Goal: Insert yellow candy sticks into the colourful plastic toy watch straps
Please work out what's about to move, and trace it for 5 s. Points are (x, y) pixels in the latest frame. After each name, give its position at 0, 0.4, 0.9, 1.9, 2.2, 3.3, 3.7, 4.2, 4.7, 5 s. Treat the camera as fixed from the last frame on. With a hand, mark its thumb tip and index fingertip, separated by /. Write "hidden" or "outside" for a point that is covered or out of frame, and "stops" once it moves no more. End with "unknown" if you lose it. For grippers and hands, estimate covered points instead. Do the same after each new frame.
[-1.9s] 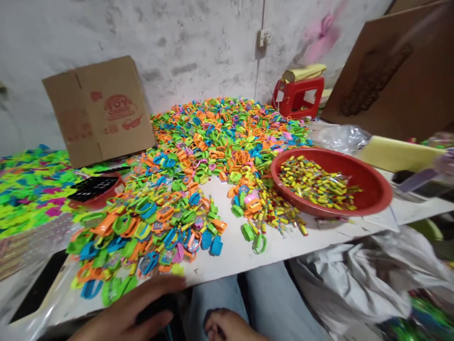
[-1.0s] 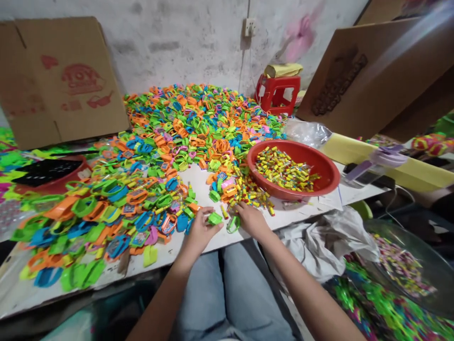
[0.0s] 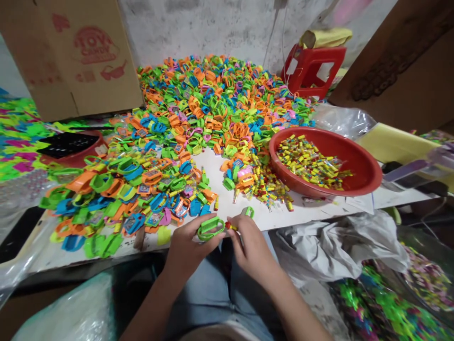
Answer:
green toy watch: (248, 213) (248, 213) (248, 213) (238, 217) (230, 222) (226, 233) (184, 193) hidden hidden hidden
green toy watch: (228, 184) (228, 184) (228, 184) (228, 184) (228, 184) (228, 184) (228, 184) (231, 183) (246, 206) (236, 217)
yellow candy stick: (231, 226) (227, 237) hidden hidden hidden hidden hidden hidden hidden hidden
yellow candy stick: hidden hidden hidden (262, 217) (249, 225) (243, 240) (195, 189) hidden hidden hidden
yellow candy stick: hidden hidden hidden hidden hidden hidden hidden (240, 204) (258, 211) (257, 218)
left hand: (221, 233)/(217, 217) (221, 235)/(216, 227) (186, 198)/(184, 186) (243, 220)/(241, 207) (241, 228)/(234, 213) (237, 234)/(235, 220) (195, 194)/(189, 183) (229, 181)/(233, 178) (249, 213)/(240, 209) (246, 222)/(238, 206)
right hand: (229, 232)/(223, 226) (223, 236)/(226, 240) (221, 207)/(215, 207) (259, 219)/(257, 217) (247, 228)/(244, 223) (239, 239)/(241, 241) (246, 210)/(249, 198) (239, 206)/(241, 206) (257, 214)/(254, 211) (258, 220)/(254, 215)

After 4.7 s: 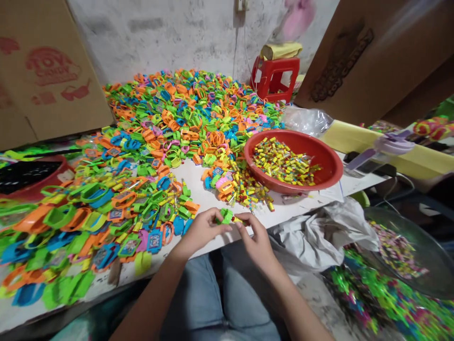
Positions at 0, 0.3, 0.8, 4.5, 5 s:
green toy watch: (226, 216) (215, 230) (209, 237) hidden hidden
yellow candy stick: (238, 220) (235, 228) (230, 236) hidden hidden
left hand: (230, 223)/(221, 220) (225, 234)/(218, 218) (217, 244)/(214, 225) (243, 216)/(237, 200) (239, 225)/(231, 206)
right hand: (238, 223)/(234, 220) (236, 230)/(232, 225) (233, 239)/(227, 235) (252, 215)/(249, 211) (254, 221)/(249, 216)

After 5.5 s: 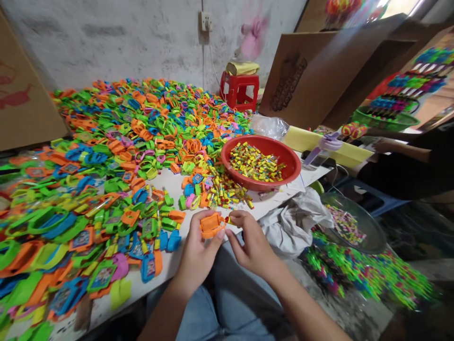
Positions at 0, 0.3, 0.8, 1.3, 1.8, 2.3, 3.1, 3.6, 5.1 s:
orange toy watch: (211, 225) (210, 241) (192, 252) hidden hidden hidden hidden hidden hidden
green toy watch: (182, 202) (182, 202) (182, 202) (182, 202) (182, 202) (191, 210) (205, 223) (204, 223) (200, 242)
yellow candy stick: (228, 220) (225, 239) (209, 249) hidden hidden hidden hidden hidden hidden
yellow candy stick: hidden hidden hidden hidden hidden hidden (228, 209) (221, 226) (223, 242)
left hand: (220, 227)/(212, 213) (220, 238)/(220, 241) (198, 249)/(196, 257) (168, 219)/(169, 205) (176, 219)/(179, 215) (197, 211)/(198, 199) (210, 226)/(203, 229) (202, 224)/(197, 218) (212, 242)/(209, 230)
right hand: (229, 230)/(229, 225) (226, 240)/(228, 244) (205, 255)/(208, 250) (189, 208)/(181, 204) (200, 210)/(193, 205) (228, 212)/(223, 204) (228, 211)/(225, 207) (221, 229)/(216, 222) (217, 244)/(220, 243)

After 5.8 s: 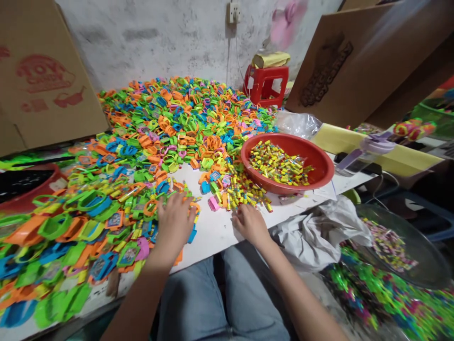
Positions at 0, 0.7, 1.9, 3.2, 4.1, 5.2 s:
pink toy watch: (214, 204) (223, 214) (218, 242) (164, 203) stops
yellow toy watch: hidden (223, 197) (223, 197) (219, 238) (210, 236) (208, 248)
yellow candy stick: hidden (241, 219) (238, 246) hidden hidden hidden
yellow candy stick: hidden hidden hidden hidden (230, 232) (227, 252)
left hand: (193, 205)/(194, 198) (227, 217)/(225, 209) (230, 241)/(229, 228) (226, 239)/(222, 232) (215, 239)/(213, 224) (216, 246)/(217, 238)
right hand: (237, 216)/(237, 215) (245, 222)/(241, 218) (230, 246)/(234, 248) (235, 225)/(231, 228) (234, 236)/(229, 231) (220, 252)/(224, 253)

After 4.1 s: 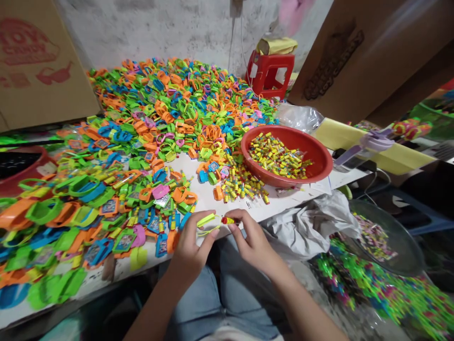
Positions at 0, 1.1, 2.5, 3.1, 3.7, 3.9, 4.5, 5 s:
yellow toy watch: (207, 224) (205, 236) hidden hidden hidden hidden hidden hidden
orange toy watch: (218, 193) (218, 193) (223, 207) (213, 225) (212, 234) (202, 227) hidden hidden
yellow candy stick: (228, 221) (223, 240) hidden hidden hidden hidden hidden hidden
yellow candy stick: hidden hidden (240, 211) (237, 220) (229, 237) (219, 224) hidden hidden
yellow candy stick: hidden hidden hidden (201, 196) (201, 196) (201, 196) (206, 197) (239, 225)
left hand: (213, 228)/(211, 213) (213, 234)/(214, 227) (227, 210)/(220, 199) (223, 232)/(219, 214) (219, 234)/(218, 219) (206, 225)/(206, 213) (153, 197)/(144, 188) (200, 176)/(207, 174)
right hand: (232, 225)/(227, 220) (217, 241)/(221, 241) (239, 214)/(238, 210) (238, 223)/(233, 218) (223, 239)/(227, 238) (212, 232)/(217, 220) (207, 207)/(207, 207) (231, 228)/(230, 227)

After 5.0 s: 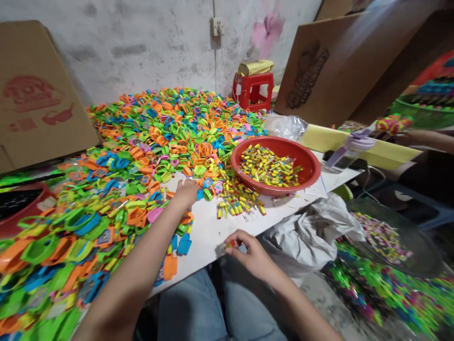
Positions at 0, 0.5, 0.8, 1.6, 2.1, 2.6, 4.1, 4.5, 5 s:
blue toy watch: (199, 194) (213, 206) (203, 236) (199, 257) (181, 253) hidden hidden hidden hidden
green toy watch: hidden hidden (206, 196) (206, 196) (206, 196) (206, 196) (215, 226) (204, 243) (205, 254)
yellow candy stick: (232, 243) (233, 235) (223, 245) (212, 254) (192, 249) hidden hidden hidden hidden
yellow candy stick: hidden hidden hidden hidden hidden hidden (238, 231) (228, 240) (225, 246)
left hand: (196, 195)/(202, 191) (216, 207)/(211, 200) (210, 239)/(203, 221) (212, 259)/(201, 240) (186, 255)/(185, 241) (154, 256)/(154, 244) (219, 224)/(214, 217) (210, 246)/(209, 234) (217, 254)/(212, 236)
right hand: (227, 246)/(226, 245) (231, 240)/(223, 226) (224, 247)/(222, 236) (215, 259)/(215, 257) (212, 258)/(216, 236) (230, 225)/(226, 215) (235, 234)/(229, 226) (228, 242)/(225, 234) (227, 248)/(224, 246)

